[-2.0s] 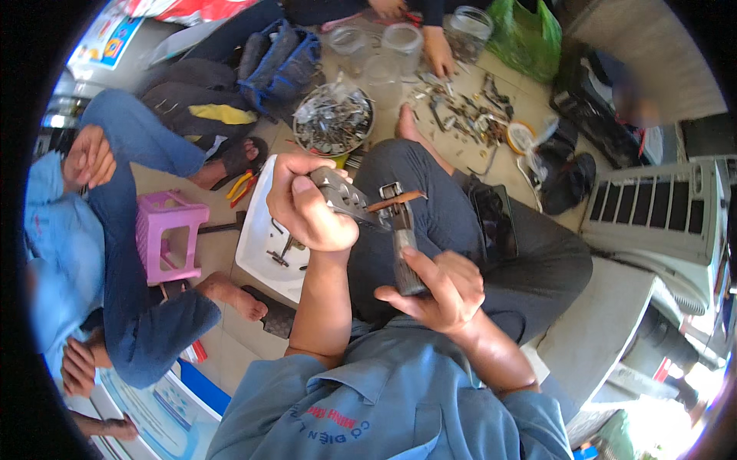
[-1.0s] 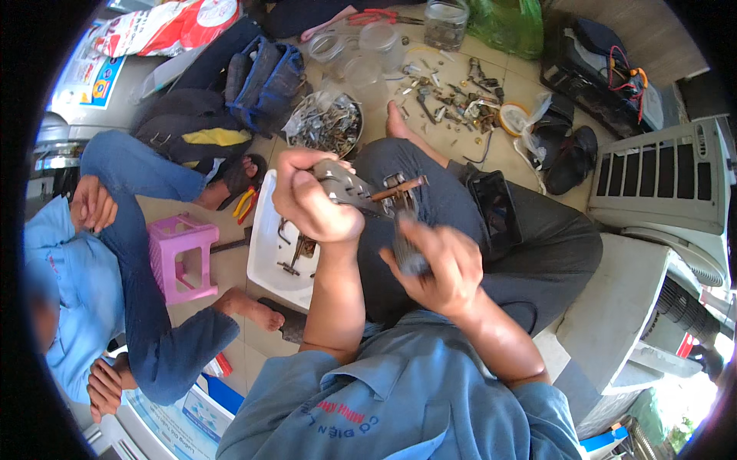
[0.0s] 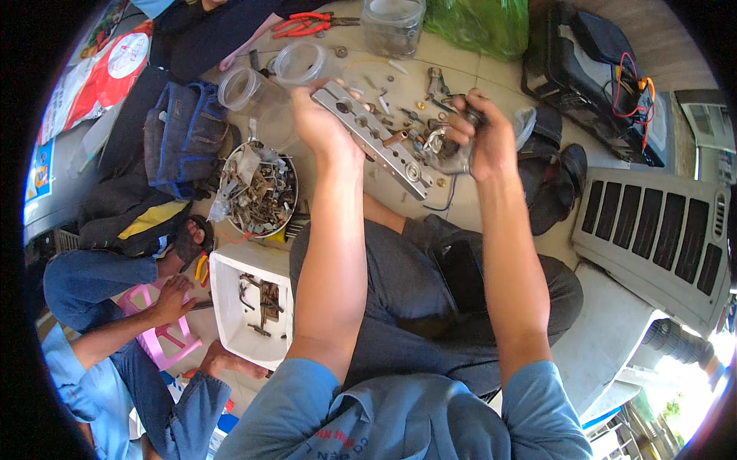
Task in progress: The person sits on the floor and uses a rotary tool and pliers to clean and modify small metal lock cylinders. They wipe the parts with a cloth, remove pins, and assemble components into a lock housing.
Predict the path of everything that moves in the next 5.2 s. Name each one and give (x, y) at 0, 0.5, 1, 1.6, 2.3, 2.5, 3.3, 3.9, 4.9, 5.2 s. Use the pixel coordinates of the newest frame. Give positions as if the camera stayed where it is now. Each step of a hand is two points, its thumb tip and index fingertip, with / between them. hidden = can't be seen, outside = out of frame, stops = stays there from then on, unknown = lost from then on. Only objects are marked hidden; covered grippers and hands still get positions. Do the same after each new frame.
steel flaring bar with holes: (371, 136) (375, 270) (386, 363) (394, 383) (391, 384) (394, 385) (383, 412) (400, 391) (366, 416) (359, 361)
flaring yoke with dark round handle: (451, 132) (432, 310) (407, 408) (409, 392) (397, 413) (400, 405) (408, 423) (430, 397) (352, 415) (357, 429)
short copper tube piece: (391, 140) (399, 308) (377, 398) (392, 413) (394, 408) (397, 409) (392, 417) (337, 370) hidden hidden
left hand: (302, 87)/(328, 80) (306, 204)/(369, 210) (365, 369)/(390, 364) (366, 379)/(402, 383) (389, 381)/(402, 382) (394, 384)/(403, 386) (406, 399)/(407, 394) (324, 367)/(346, 368) (293, 396)/(321, 402) (298, 388)/(359, 384)
right hand: (471, 93)/(462, 98) (394, 330)/(397, 302) (388, 415)/(395, 398) (389, 409)/(373, 390) (385, 410)/(362, 397) (385, 405)/(363, 395) (391, 419)/(365, 414) (410, 401)/(392, 388) (335, 406)/(332, 401) (350, 422)/(339, 417)

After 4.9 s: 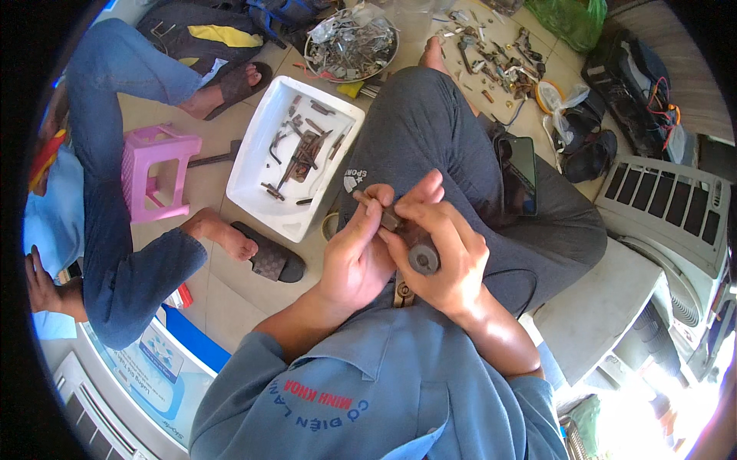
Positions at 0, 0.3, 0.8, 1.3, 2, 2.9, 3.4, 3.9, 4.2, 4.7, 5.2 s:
steel flaring bar with holes: (403, 282) (417, 207) (414, 245) (414, 245) (414, 245) (414, 245) (424, 237) (425, 205) (419, 117) (439, 111) (442, 112)
flaring yoke with dark round handle: (415, 246) (406, 279) (500, 283) (544, 261) (533, 247) (458, 244) (499, 262) (527, 243) (603, 179) (530, 123) (543, 119)
short copper tube piece: hidden hidden (402, 211) outside hidden hidden hidden hidden hidden hidden hidden
left hand: (351, 192)/(396, 200) (357, 189)/(437, 202) (395, 184)/(412, 195) outside outside (311, 170)/(295, 167) (429, 269)/(405, 248) (423, 220)/(426, 190) (409, 140)/(408, 104) (432, 144)/(425, 94) (437, 132)/(431, 92)
right hand: (388, 237)/(404, 208) (394, 271)/(395, 246) (455, 255)/(461, 244) (516, 234)/(514, 240) (505, 225)/(506, 234) (422, 248)/(429, 203) (499, 253)/(501, 230) (547, 224)/(535, 216) (605, 156)/(599, 150) (516, 127)/(524, 119) (557, 101)/(558, 104)

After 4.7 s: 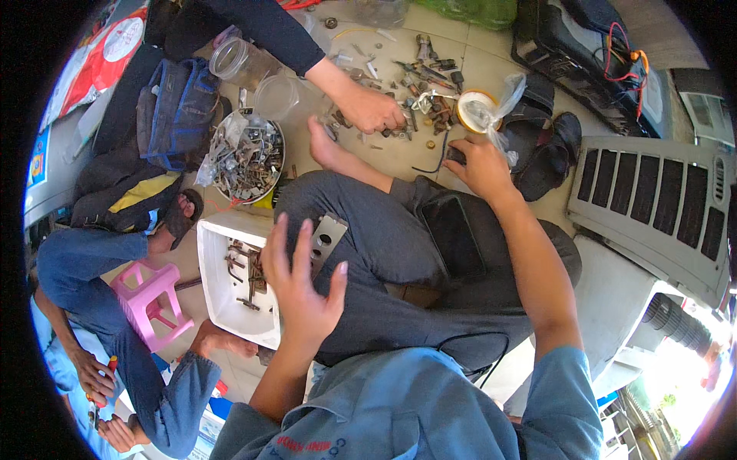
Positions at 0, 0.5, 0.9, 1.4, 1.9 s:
left hand: (338, 264)/(305, 224) (340, 246)/(313, 213) (339, 244)/(312, 213) (341, 245)/(316, 213) (341, 246)/(318, 214)
right hand: (448, 162)/(456, 148) (486, 114)/(490, 115) (481, 117)/(484, 119) (470, 126)/(473, 127) (385, 122)/(392, 113)

